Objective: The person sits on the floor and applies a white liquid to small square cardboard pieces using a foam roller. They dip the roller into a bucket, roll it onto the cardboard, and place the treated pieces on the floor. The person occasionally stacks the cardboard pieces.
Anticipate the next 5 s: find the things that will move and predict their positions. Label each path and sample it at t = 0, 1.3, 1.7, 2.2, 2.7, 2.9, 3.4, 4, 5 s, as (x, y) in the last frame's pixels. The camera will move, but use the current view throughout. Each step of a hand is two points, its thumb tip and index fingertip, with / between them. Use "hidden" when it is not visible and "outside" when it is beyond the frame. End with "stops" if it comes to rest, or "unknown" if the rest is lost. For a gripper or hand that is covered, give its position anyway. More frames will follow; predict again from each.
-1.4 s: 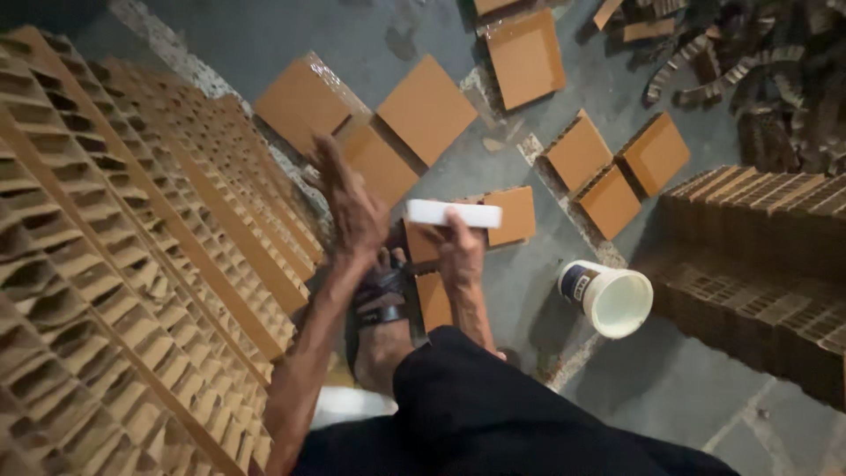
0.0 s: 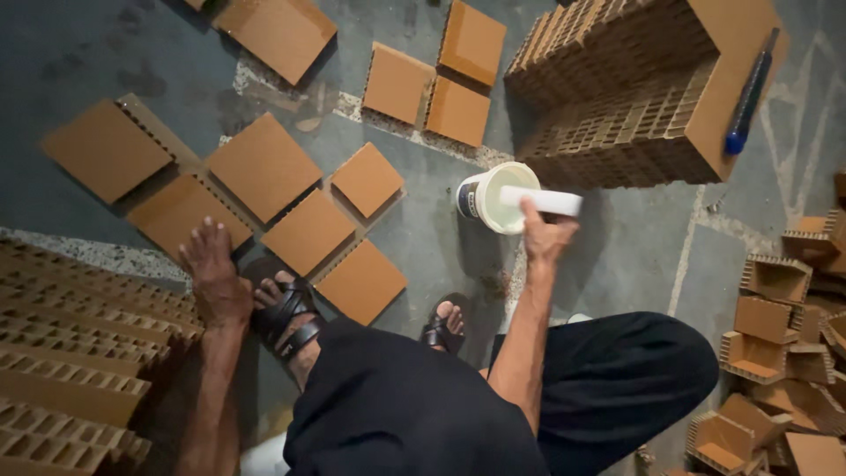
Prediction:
white foam applicator block: (542, 201) (194, 168) (239, 199) (292, 164) (286, 205) (261, 167) (141, 166) (227, 174) (134, 169)
larger L-shaped three-square cardboard piece: (189, 198) (194, 198) (195, 203) (198, 200) (108, 190) (106, 182) (108, 176) stops
left hand: (238, 277)/(221, 227) (231, 266)/(218, 236) (233, 268)/(212, 232) (235, 271)/(216, 235) (188, 228)/(115, 216) (248, 249)/(210, 213) (263, 241)/(229, 216) stops
right hand: (528, 197)/(536, 197) (180, 174)/(196, 165) (230, 207)/(250, 210) (274, 169)/(285, 169) (279, 206)/(283, 203) (245, 180)/(256, 175) (143, 179)/(136, 164) (219, 185)/(228, 178) (131, 181)/(124, 163)

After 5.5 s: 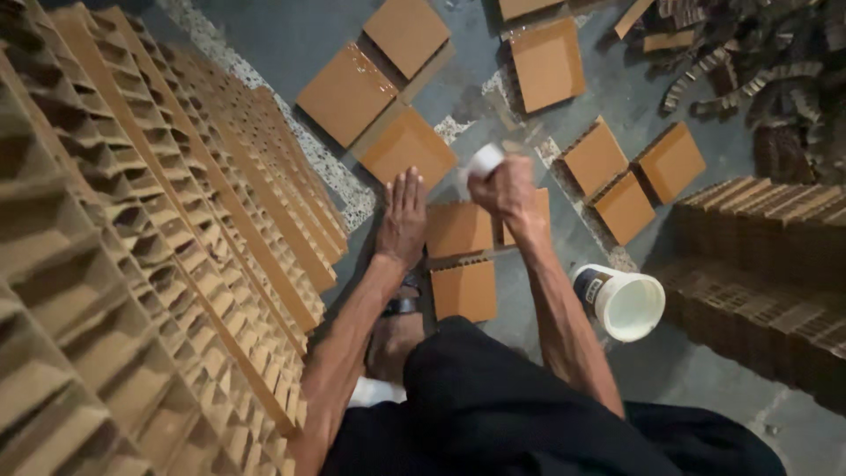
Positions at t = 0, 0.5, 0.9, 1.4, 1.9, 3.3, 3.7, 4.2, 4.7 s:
white foam applicator block: (484, 163) (459, 138) (612, 256) (650, 322) (669, 344) (626, 290) (666, 283) (639, 309) (608, 340)
larger L-shaped three-square cardboard piece: (365, 95) (366, 60) (571, 109) stops
smaller L-shaped three-square cardboard piece: (468, 235) (468, 235) (500, 245) (540, 281) (608, 296) (731, 297) (743, 314) (762, 314) (760, 303)
left hand: (415, 214)/(414, 177) (429, 205)/(401, 158) (454, 248)/(450, 198) (470, 245)/(453, 214) (511, 246)/(508, 229) (560, 217)/(560, 192) (569, 229)/(568, 208) (578, 220)/(579, 203) (578, 208)/(577, 184)
right hand: (476, 173)/(486, 179) (458, 142)/(436, 141) (598, 251)/(601, 247) (640, 319)/(645, 326) (670, 341)/(655, 341) (619, 285)/(622, 278) (663, 275)/(655, 267) (636, 305)/(632, 297) (604, 339)/(604, 329)

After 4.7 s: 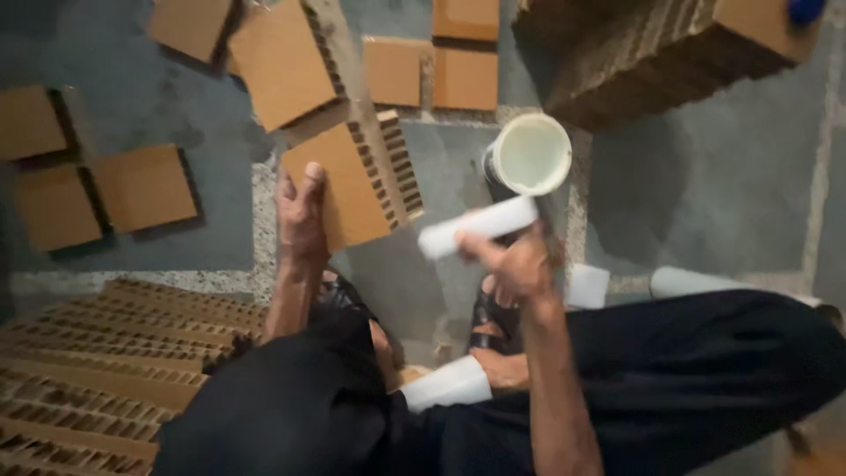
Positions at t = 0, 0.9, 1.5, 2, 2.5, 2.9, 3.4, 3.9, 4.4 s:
white foam applicator block: (477, 226) (559, 141) (561, 172) (457, 145) (457, 193) (461, 115) (468, 100) (501, 91) (559, 165)
smaller L-shaped three-square cardboard piece: (344, 165) (357, 192) (380, 197) (391, 215) (389, 219) (392, 226) (390, 225) (395, 218) (375, 9)
left hand: (314, 164)/(311, 139) (308, 159)/(309, 141) (336, 157)/(338, 138) (356, 177)/(358, 161) (351, 183)/(352, 168) (357, 188)/(359, 169) (356, 184)/(360, 169) (361, 176)/(366, 155) outside
right hand: (465, 233)/(471, 218) (542, 144)/(567, 144) (556, 173)/(547, 177) (441, 144)/(440, 142) (441, 194)/(452, 182) (440, 123)/(455, 112) (447, 110)/(461, 104) (474, 93)/(481, 85) (539, 163)/(555, 164)

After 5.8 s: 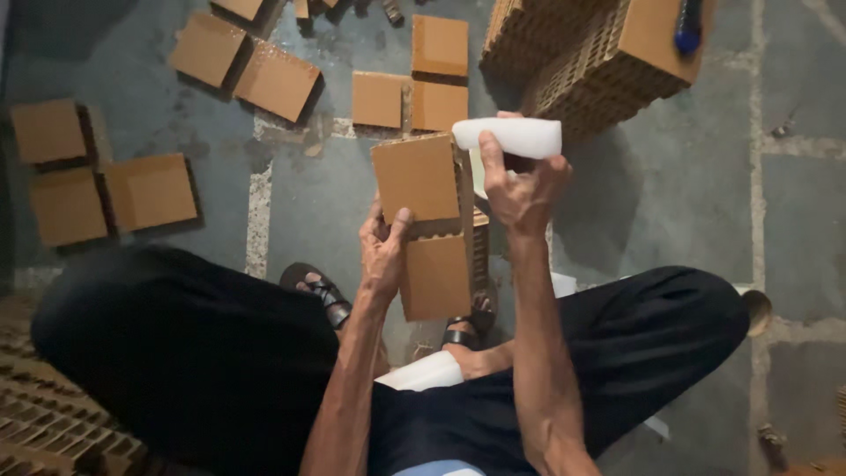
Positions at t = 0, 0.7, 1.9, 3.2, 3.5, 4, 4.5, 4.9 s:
white foam applicator block: (506, 136) (528, 117) (567, 262) (567, 184) (499, 167) (470, 206) (464, 206) (461, 146)
smaller L-shaped three-square cardboard piece: (438, 247) (441, 249) (405, 219) (423, 181) (426, 174) (425, 175) (420, 176) (412, 179)
left hand: (408, 209)/(404, 183) (409, 211)/(413, 187) (348, 189)/(377, 169) (391, 210)/(398, 198) (404, 211)/(410, 194) (401, 213)/(407, 197) (396, 214)/(402, 198) (395, 216)/(396, 197)
right hand: (487, 137)/(501, 123) (508, 130)/(517, 118) (544, 263)/(552, 251) (556, 182)/(551, 188) (479, 170)/(488, 157) (452, 213)/(463, 208) (447, 211)/(458, 197) (442, 154)/(455, 144)

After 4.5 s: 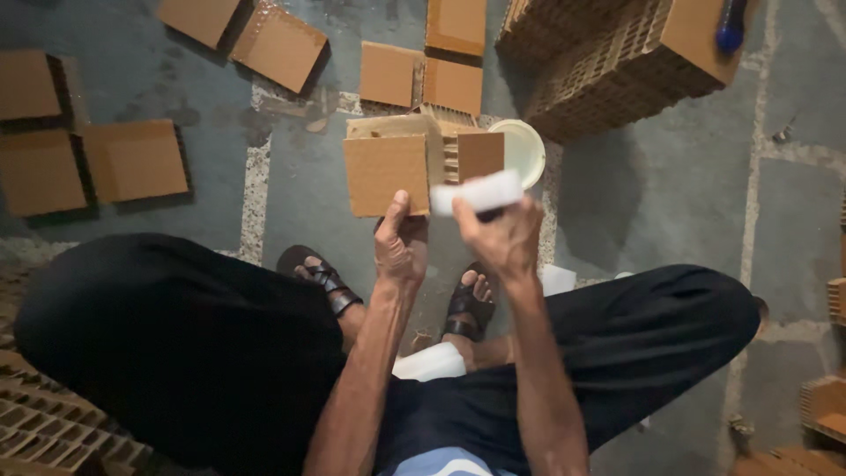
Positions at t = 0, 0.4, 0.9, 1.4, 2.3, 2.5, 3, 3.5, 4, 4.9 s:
white foam applicator block: (476, 193) (477, 130) (567, 188) (532, 163) (426, 230) (416, 236) (402, 196) (423, 241) (401, 202) (405, 184)
smaller L-shaped three-square cardboard piece: (426, 159) (418, 162) (407, 145) (399, 190) (411, 202) (407, 203) (393, 211) (403, 209) (389, 233) (392, 236)
left hand: (400, 198)/(406, 181) (400, 201)/(400, 180) (365, 179)/(366, 171) (355, 228)/(319, 250) (375, 237)/(349, 245) (376, 238)/(350, 248) (378, 241)/(351, 249) (375, 242)/(349, 244) (375, 265)/(329, 245) (377, 266)/(330, 248)
right hand: (458, 198)/(469, 183) (457, 138)/(471, 127) (548, 190)/(555, 181) (518, 165)/(535, 165) (415, 231)/(427, 220) (404, 237)/(414, 225) (392, 197)/(400, 187) (414, 242)/(427, 239) (389, 203)/(399, 194) (395, 192)/(416, 184)

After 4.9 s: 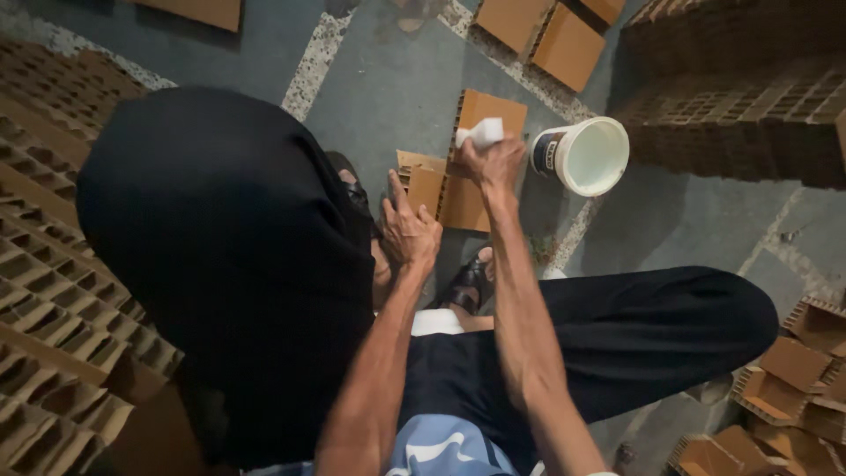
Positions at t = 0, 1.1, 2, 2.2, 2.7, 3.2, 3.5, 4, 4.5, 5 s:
white foam applicator block: (480, 134) (627, 164) (621, 173) (608, 191) (499, 187) (497, 140) (494, 146) (487, 193) (486, 184) (587, 206)
smaller L-shaped three-square cardboard piece: (457, 186) (445, 131) (437, 135) stops
left hand: (424, 209)/(386, 168) (446, 197)/(452, 141) (439, 223)/(440, 171) (440, 227)/(439, 173) (435, 220)/(438, 175) (439, 217)/(441, 176) (436, 220)/(440, 177) (435, 210)/(440, 174) (435, 209)/(440, 172) (432, 215)/(441, 174)
right hand: (467, 137)/(489, 139) (610, 158)/(628, 166) (604, 170)/(621, 175) (598, 196)/(606, 201) (487, 182)/(502, 176) (489, 132)/(501, 126) (479, 151)/(489, 150) (477, 193)/(485, 193) (473, 184)/(481, 185) (573, 199)/(589, 189)

